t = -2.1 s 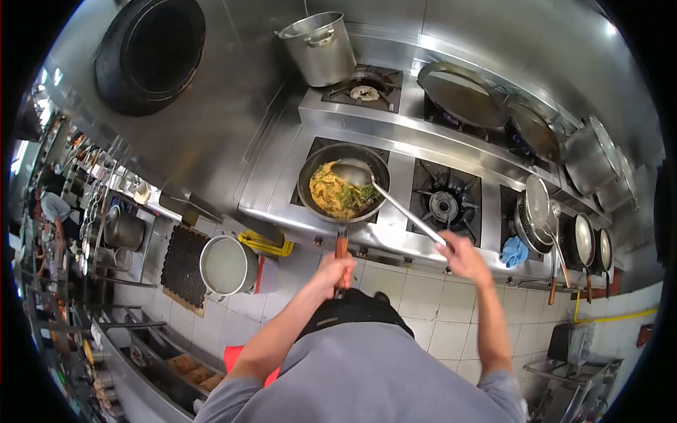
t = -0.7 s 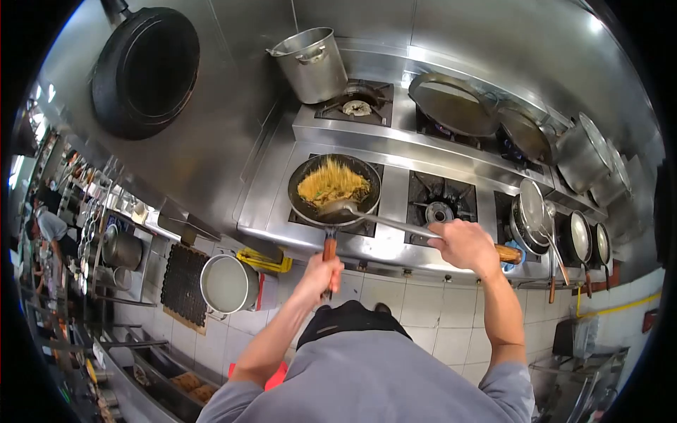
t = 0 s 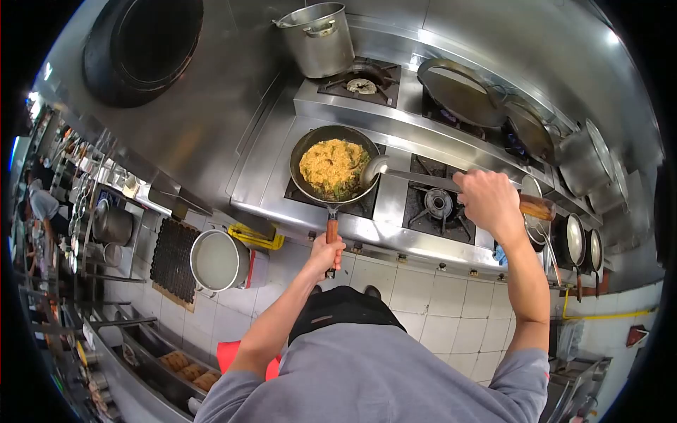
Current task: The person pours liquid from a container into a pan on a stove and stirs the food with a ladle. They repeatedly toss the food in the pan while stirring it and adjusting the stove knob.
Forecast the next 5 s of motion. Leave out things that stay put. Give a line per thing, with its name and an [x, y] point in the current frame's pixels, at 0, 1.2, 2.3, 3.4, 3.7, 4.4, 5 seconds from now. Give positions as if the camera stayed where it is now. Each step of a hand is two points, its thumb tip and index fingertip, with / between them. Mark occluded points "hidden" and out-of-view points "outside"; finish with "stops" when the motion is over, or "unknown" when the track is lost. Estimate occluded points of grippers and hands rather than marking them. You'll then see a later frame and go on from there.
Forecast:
black frying pan with wooden handle: [335, 168] [336, 169] [334, 180] [337, 178] [335, 163] [337, 170] [335, 182]
long steel ladle with wooden grip: [439, 183] [378, 212] [409, 203] [421, 211] [413, 199] [392, 204] [398, 207]
left hand: [344, 242]/[339, 237] [343, 245]/[338, 240] [353, 257]/[350, 257] [343, 260]/[336, 255] [344, 249]/[339, 244] [339, 246]/[333, 240] [336, 254]/[330, 253]
right hand: [462, 194]/[464, 184] [387, 253]/[393, 254] [414, 247]/[418, 253] [441, 221]/[450, 220] [430, 212]/[439, 210] [419, 239]/[426, 236] [397, 244]/[403, 249]

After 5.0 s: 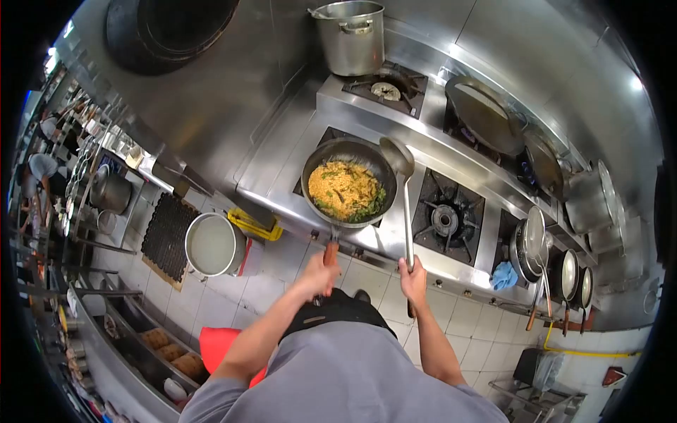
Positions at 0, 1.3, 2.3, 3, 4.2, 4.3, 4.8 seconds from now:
black frying pan with wooden handle: [348, 185] [348, 171] [348, 171] [358, 180] [358, 176] [357, 169] [352, 164]
long steel ladle with wooden grip: [408, 220] [417, 255] [407, 259] [424, 257] [426, 256] [425, 253] [420, 234]
left hand: [342, 260]/[336, 258] [309, 263]/[314, 267] [303, 247]/[316, 256] [354, 265]/[351, 263] [346, 257]/[343, 250] [350, 248]/[347, 243] [322, 226]/[320, 228]
right hand: [402, 257]/[406, 262] [397, 287]/[398, 301] [391, 295]/[393, 309] [405, 293]/[406, 308] [414, 292]/[416, 306] [415, 290]/[418, 304] [403, 275]/[408, 292]

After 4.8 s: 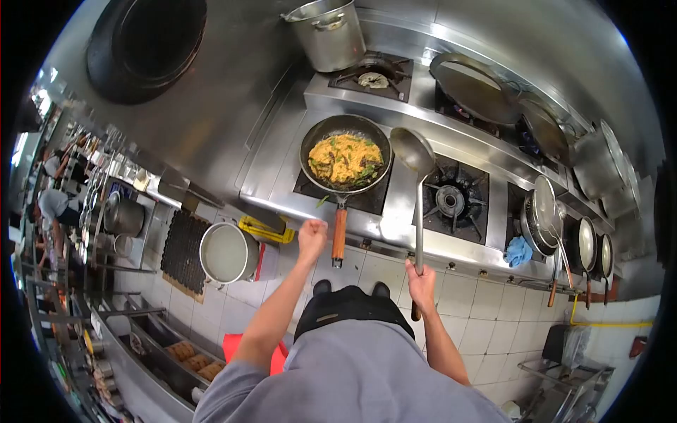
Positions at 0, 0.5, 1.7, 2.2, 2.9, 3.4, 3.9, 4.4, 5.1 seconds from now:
black frying pan with wooden handle: [346, 157] [346, 157] [346, 157] [344, 173] [346, 138] [345, 160] stops
long steel ladle with wooden grip: [420, 217] [431, 238] [433, 236] [413, 219] [413, 180] [400, 197] [395, 209] [412, 241] [410, 368]
small green vegetable piece: [323, 200] [322, 201] [322, 170] hidden hidden hidden hidden hidden hidden
left hand: [323, 220]/[322, 222] [322, 205]/[316, 203] [322, 175]/[314, 167] [352, 243]/[348, 243] [351, 230]/[346, 227] [349, 236]/[345, 232] [344, 231]/[340, 229] [313, 263]/[314, 266] [299, 331]/[294, 334]
right hand: [408, 260]/[415, 277] [417, 278]/[421, 294] [418, 278]/[422, 294] [437, 256]/[441, 258] [433, 198]/[442, 197] [419, 231]/[426, 231] [393, 241]/[398, 251] [393, 274]/[396, 290] [397, 378]/[397, 385]

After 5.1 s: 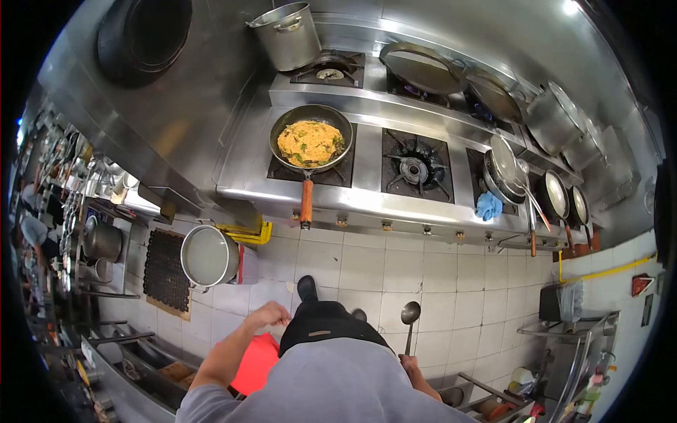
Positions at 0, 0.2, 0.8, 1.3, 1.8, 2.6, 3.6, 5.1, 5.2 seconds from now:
long steel ladle with wooden grip: [409, 338] [415, 346] [413, 352] [418, 343] [401, 254] [400, 188] [402, 195] [403, 196] [402, 201]
left hand: [290, 314]/[285, 319] [298, 300]/[290, 286] [286, 316]/[282, 318] [296, 306]/[293, 304] [313, 188]/[315, 194] [337, 200]/[336, 205] [327, 192]/[323, 194] [266, 320]/[263, 322] [265, 320]/[263, 323]
right hand: [399, 352]/[401, 358] [405, 359]/[407, 367] [404, 362]/[405, 368] [408, 360]/[409, 366] [392, 290]/[397, 301] [402, 224]/[408, 232] [402, 230]/[409, 240] [390, 233]/[395, 243] [385, 236]/[390, 246]

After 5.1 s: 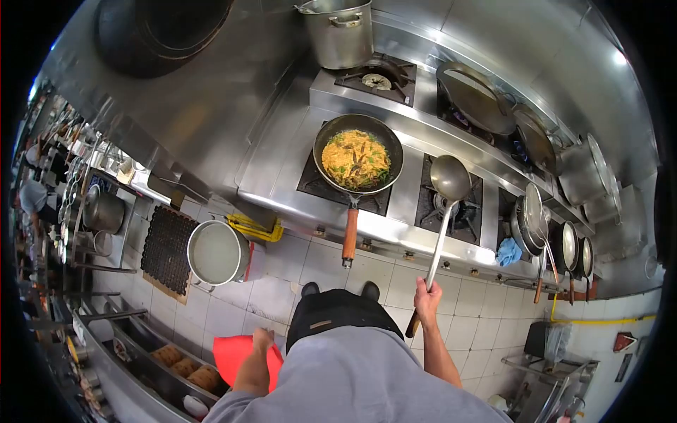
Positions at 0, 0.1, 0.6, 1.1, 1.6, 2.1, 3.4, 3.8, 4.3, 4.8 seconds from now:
black frying pan with wooden handle: [358, 157] [358, 157] [358, 157] [358, 157] [356, 165] [354, 163] [361, 153] [355, 148] [348, 171] [349, 163]
long steel ladle with wooden grip: [440, 241] [438, 246] [435, 273] [465, 318] [474, 304] [461, 256] [435, 198] [425, 194] [414, 204] [386, 215]
left hand: [273, 330]/[268, 330] [272, 330]/[269, 331] [281, 289]/[283, 288] [332, 219]/[343, 229] [380, 239]/[377, 243] [372, 239]/[369, 243] [371, 247]/[366, 253] [364, 240]/[359, 241] [356, 244]/[351, 243] [357, 239]/[352, 236]
right hand: [419, 275]/[422, 286] [415, 278]/[417, 289] [409, 297]/[409, 308] [437, 332]/[433, 340] [449, 320]/[445, 330] [452, 293]/[451, 301] [447, 216]/[456, 216] [438, 214]/[448, 212] [430, 239]/[436, 239] [392, 248]/[397, 253]

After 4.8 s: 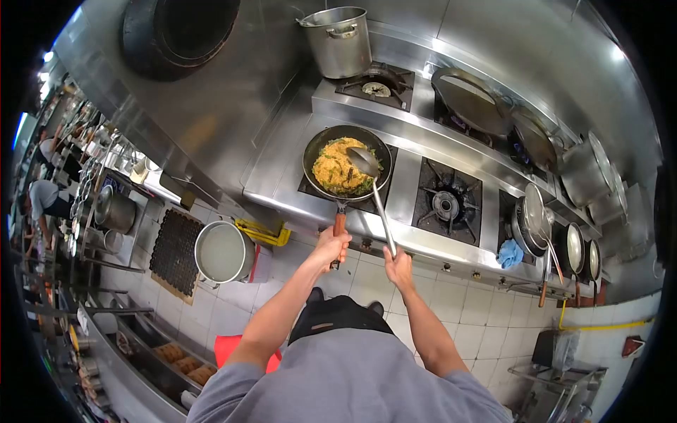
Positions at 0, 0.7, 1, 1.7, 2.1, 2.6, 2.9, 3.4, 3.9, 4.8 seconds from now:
long steel ladle with wooden grip: [382, 214] [431, 326] [412, 352] [413, 373] [418, 367] [415, 370] [413, 375] [418, 365] [412, 365] [421, 286]
left hand: [351, 234]/[346, 231] [312, 273]/[314, 278] [337, 229]/[342, 229] [332, 330]/[320, 327] [303, 329]/[297, 326] [326, 333]/[325, 333] [328, 334]/[318, 336] [325, 337]/[320, 337] [312, 339]/[308, 339] [353, 222]/[349, 223]
right hand: [387, 246]/[393, 251] [404, 351]/[402, 362] [399, 367]/[399, 375] [408, 380]/[407, 385] [412, 376]/[412, 381] [408, 378]/[409, 384] [407, 383]/[408, 390] [412, 374]/[412, 380] [405, 377]/[407, 383] [406, 321]/[409, 331]

